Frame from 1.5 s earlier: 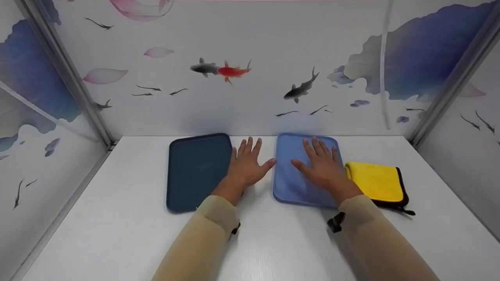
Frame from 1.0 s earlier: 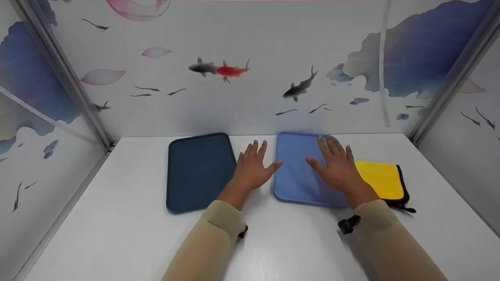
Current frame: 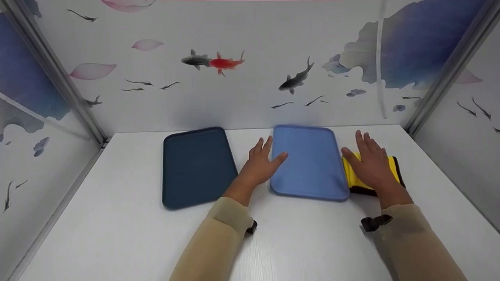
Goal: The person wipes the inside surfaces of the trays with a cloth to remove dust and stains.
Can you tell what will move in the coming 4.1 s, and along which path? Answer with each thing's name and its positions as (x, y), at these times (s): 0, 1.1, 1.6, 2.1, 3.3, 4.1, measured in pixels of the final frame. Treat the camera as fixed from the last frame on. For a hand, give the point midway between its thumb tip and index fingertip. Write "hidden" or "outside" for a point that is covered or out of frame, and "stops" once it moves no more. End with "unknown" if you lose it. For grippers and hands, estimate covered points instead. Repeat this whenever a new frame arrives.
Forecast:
left hand: (281, 146) (281, 150) (278, 163) (276, 170) stops
right hand: (353, 142) (403, 145) (409, 150) (406, 162) (398, 168) (395, 166)

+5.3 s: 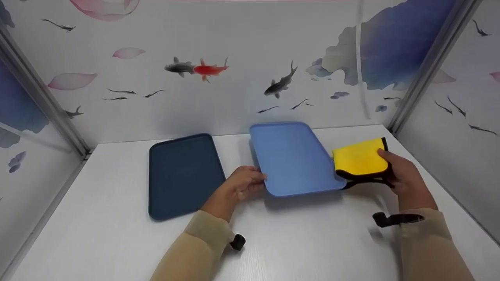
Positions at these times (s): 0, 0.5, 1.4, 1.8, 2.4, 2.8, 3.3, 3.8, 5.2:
yellow cloth with black trim: (362, 160) (354, 156) (339, 149) (323, 158) (322, 160) (323, 161) (319, 165) (311, 169) (293, 170)

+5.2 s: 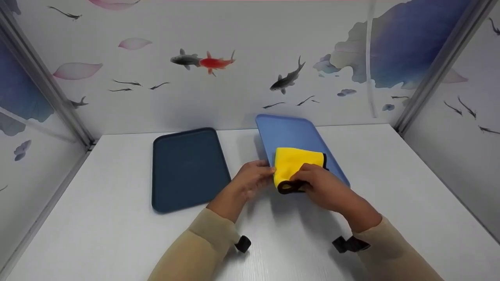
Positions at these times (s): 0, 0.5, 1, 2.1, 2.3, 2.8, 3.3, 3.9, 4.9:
yellow cloth with black trim: (298, 167) (298, 166) (293, 161) (285, 146) (285, 143) (285, 135) (286, 129) (287, 122) (290, 117)
left hand: (278, 167) (280, 167) (279, 167) (280, 165) (281, 166) (283, 167) (285, 166) (288, 167) (292, 170)
right hand: (298, 187) (298, 184) (296, 176) (289, 159) (288, 155) (285, 146) (286, 139) (285, 129) (285, 124)

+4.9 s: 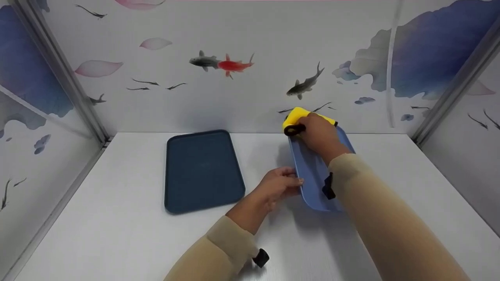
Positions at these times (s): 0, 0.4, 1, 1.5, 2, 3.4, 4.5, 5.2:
yellow cloth with black trim: (306, 123) (311, 124) (322, 126) (322, 125) (325, 129) (326, 144) (330, 162) (332, 172)
right hand: (301, 130) (309, 132) (325, 138) (330, 140) (334, 144) (339, 160) (345, 180) (347, 191)

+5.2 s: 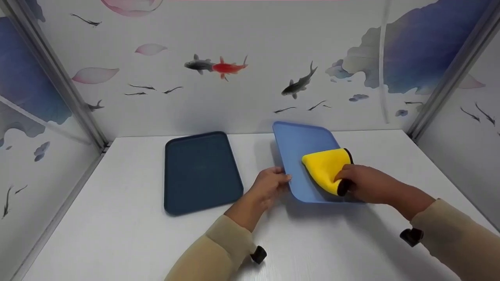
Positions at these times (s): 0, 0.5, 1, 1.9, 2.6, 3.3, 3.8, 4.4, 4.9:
yellow cloth with black trim: (328, 169) (324, 175) (313, 172) (309, 154) (313, 142) (316, 138) (311, 135) (300, 136) (298, 144)
right hand: (343, 187) (335, 195) (322, 191) (317, 171) (315, 157) (313, 149) (305, 146) (296, 150) (298, 159)

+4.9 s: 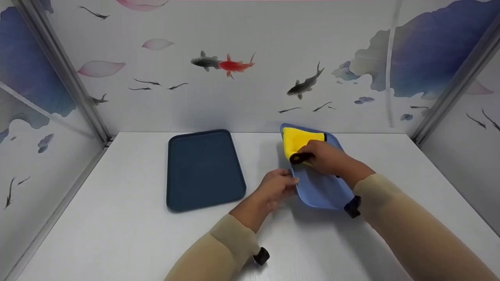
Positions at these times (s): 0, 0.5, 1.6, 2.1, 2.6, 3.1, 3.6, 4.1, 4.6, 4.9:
light blue tray: (320, 166) (321, 164) (317, 161) (314, 158) stops
yellow cloth with black trim: (302, 144) (306, 152) (308, 166) (308, 172) (312, 176) (324, 173) (332, 172) (331, 172) (321, 171) (318, 166)
left hand: (302, 176) (301, 175) (299, 172) (297, 171) (295, 170) stops
right hand: (302, 160) (309, 169) (315, 184) (313, 191) (321, 194) (337, 189) (347, 187) (345, 188) (325, 186) (318, 182)

